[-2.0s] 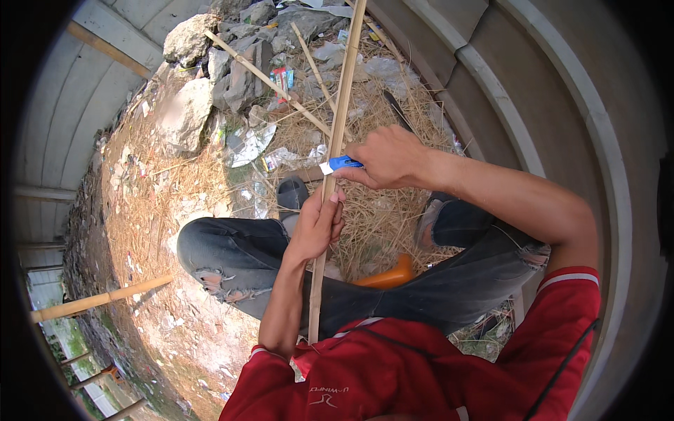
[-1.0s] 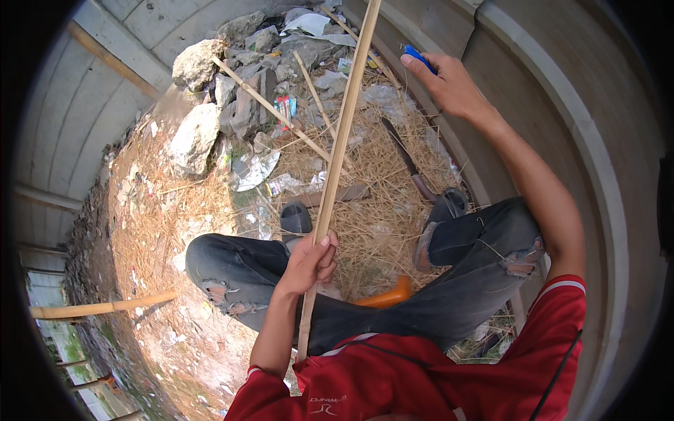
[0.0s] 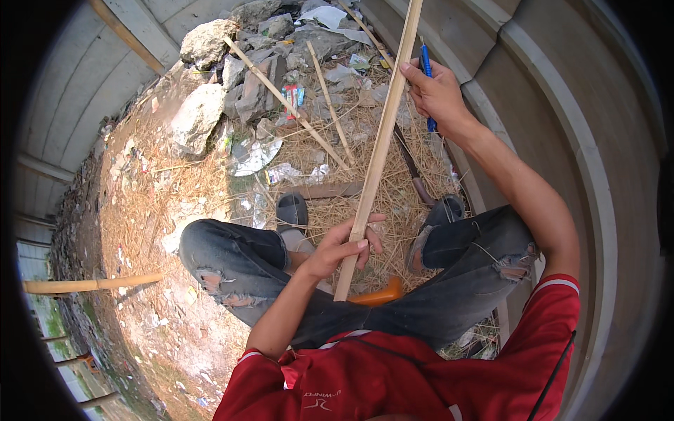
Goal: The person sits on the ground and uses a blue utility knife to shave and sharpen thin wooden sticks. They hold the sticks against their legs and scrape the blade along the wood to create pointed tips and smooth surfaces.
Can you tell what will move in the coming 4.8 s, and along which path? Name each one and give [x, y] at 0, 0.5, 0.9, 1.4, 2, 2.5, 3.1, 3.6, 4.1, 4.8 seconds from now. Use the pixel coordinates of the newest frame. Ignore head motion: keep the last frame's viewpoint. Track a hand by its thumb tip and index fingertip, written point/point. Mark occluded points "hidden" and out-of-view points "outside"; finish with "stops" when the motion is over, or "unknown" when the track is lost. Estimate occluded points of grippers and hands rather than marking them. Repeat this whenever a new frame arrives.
blue utility knife: [427, 72] [378, 160] [364, 183] [354, 161] [345, 180] [367, 106] [384, 117] [350, 185] [397, 84] [446, 59]
long flat bamboo strip: [383, 142] [357, 132] [355, 124] [345, 131] [338, 128] [353, 155] [328, 143] [349, 135] [378, 161] [396, 170]
left hand: [365, 233]/[378, 213] [353, 209]/[363, 212] [359, 197]/[369, 201] [349, 200]/[356, 204] [343, 208]/[351, 211] [358, 238]/[365, 243] [328, 235]/[341, 239] [347, 218]/[357, 222] [361, 260]/[368, 270] [355, 291]/[358, 301]
right hand: [399, 67]/[402, 76] [383, 169]/[397, 166] [374, 192]/[389, 187] [373, 165]/[380, 157] [367, 185]/[374, 179] [391, 112]/[398, 110] [402, 134]/[410, 129] [375, 192]/[383, 184] [410, 104]/[414, 103] [452, 76]/[456, 77]

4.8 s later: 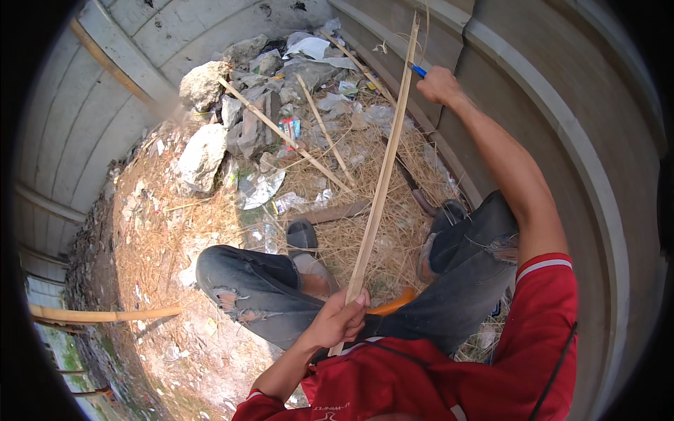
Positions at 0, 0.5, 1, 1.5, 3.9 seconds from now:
blue utility knife: [418, 71] [394, 84] [419, 137] hidden [373, 113]
long flat bamboo strip: [383, 181] [342, 195] [373, 183] [364, 175] [381, 161]
left hand: [360, 298]/[365, 307] [353, 279]/[363, 286] [340, 335]/[342, 322] [303, 363]/[308, 357] unknown
right hand: [426, 85]/[432, 86] [373, 93]/[379, 104] [361, 113]/[370, 116] [347, 126]/[357, 118] [358, 133]/[372, 131]

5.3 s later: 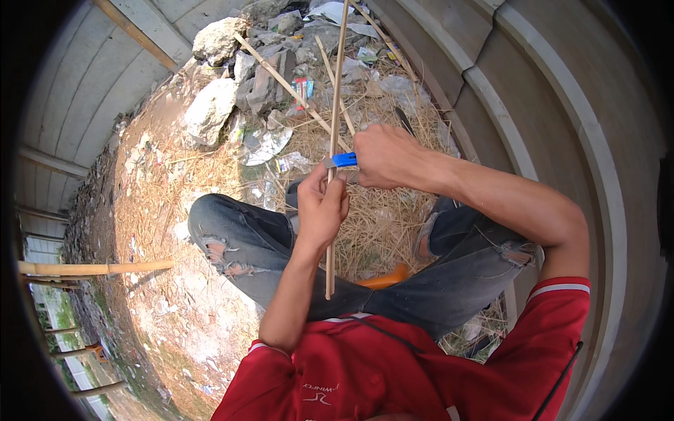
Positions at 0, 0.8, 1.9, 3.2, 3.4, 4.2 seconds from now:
blue utility knife: [344, 160] [391, 39] [365, 72] [483, 19] [470, 12] [339, 145]
long flat bamboo strip: [334, 142] [351, 167] [316, 133] [392, 163] [374, 160] [317, 128]
left hand: [343, 174]/[350, 162] [345, 234]/[346, 201] [324, 178]/[317, 154] [326, 292]/[325, 268] [312, 295]/[311, 272] [308, 178]/[333, 155]
right hand: [368, 165]/[375, 157] [404, 52]/[407, 46] [377, 86]/[390, 87] [478, 37]/[485, 37] [467, 29]/[475, 30] [361, 151]/[370, 145]

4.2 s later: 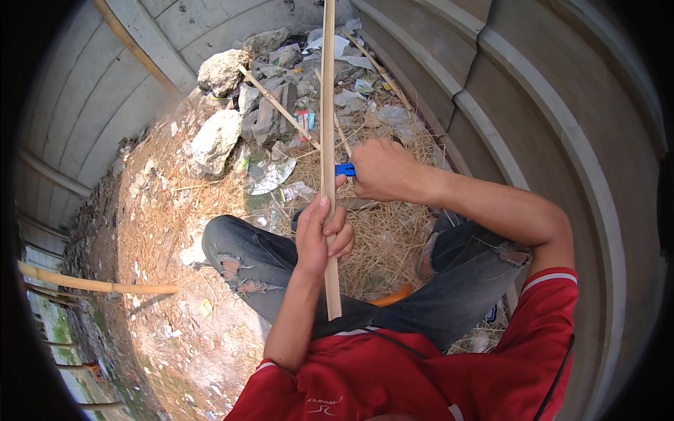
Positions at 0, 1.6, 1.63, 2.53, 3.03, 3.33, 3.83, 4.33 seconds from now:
blue utility knife: [345, 169] [329, 150] [334, 132] [483, 57] [379, 50] [352, 83] [338, 119] [347, 109]
long flat bamboo strip: [327, 153] [321, 159] [326, 159] [372, 218] [328, 147] [325, 141] [314, 149] [337, 161]
left hand: [321, 197]/[342, 177] [320, 207]/[337, 195] [324, 213]/[341, 201] [323, 328]/[335, 318] [327, 225]/[337, 200] [334, 205]/[342, 180] [321, 193]/[335, 188] [338, 203]/[344, 212]
right hand: [366, 173]/[373, 169] [349, 156]/[355, 145] [356, 142]/[362, 132] [476, 67]/[483, 67] [348, 53]/[358, 72] [312, 92]/[316, 110] [326, 138]/[339, 140] [365, 125]/[371, 118]

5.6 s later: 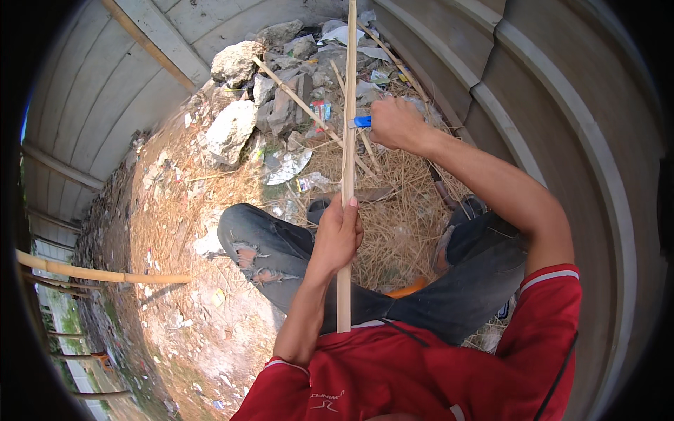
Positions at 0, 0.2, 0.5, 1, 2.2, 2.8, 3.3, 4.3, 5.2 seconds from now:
blue utility knife: [362, 122] [413, 64] [377, 128] [367, 137] [382, 95] [358, 150] [362, 139] [358, 160] [423, 30]
long flat bamboo strip: [349, 160] [383, 166] [349, 150] [359, 154] [353, 142] [343, 157] [351, 165] [337, 152] [380, 161]
left hand: [357, 200]/[359, 213] [375, 227]/[377, 238] [352, 189]/[357, 200] [363, 192]/[363, 204] [350, 184]/[362, 187] [345, 169]/[356, 174] [353, 176]/[360, 185] [336, 160]/[352, 174] [370, 187]/[376, 203]
right hand: [386, 124]/[390, 117] [423, 82]/[427, 78] [395, 137]/[402, 131] [386, 139]/[392, 131] [350, 118]/[360, 122] [377, 159]/[385, 151] [382, 148]/[386, 140] [379, 163]/[385, 158] [424, 52]/[429, 50]

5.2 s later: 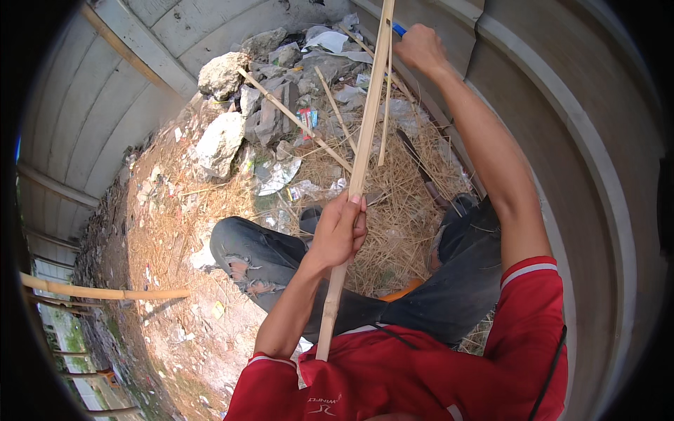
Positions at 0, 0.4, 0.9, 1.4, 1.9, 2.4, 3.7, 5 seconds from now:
blue utility knife: [399, 31] [443, 27] [425, 42] [433, 23] [447, 33] [377, 92] [336, 134] [335, 142]
long flat bamboo strip: [360, 168] [375, 170] [366, 173] [358, 181] [351, 182] [327, 169] [320, 170] [318, 162]
left hand: [352, 195]/[360, 210] [345, 246]/[350, 263] [334, 247]/[337, 263] [338, 246]/[344, 261] [333, 251]/[341, 264] [327, 203]/[338, 209] [325, 178]/[335, 190] [313, 161]/[318, 171]
right hand: [401, 53]/[406, 51] [447, 36]/[451, 34] [411, 50]/[417, 54] [409, 26]/[414, 18] [436, 48]/[444, 50] [384, 104]/[397, 104] [355, 135]/[360, 128] [350, 146]/[357, 141]

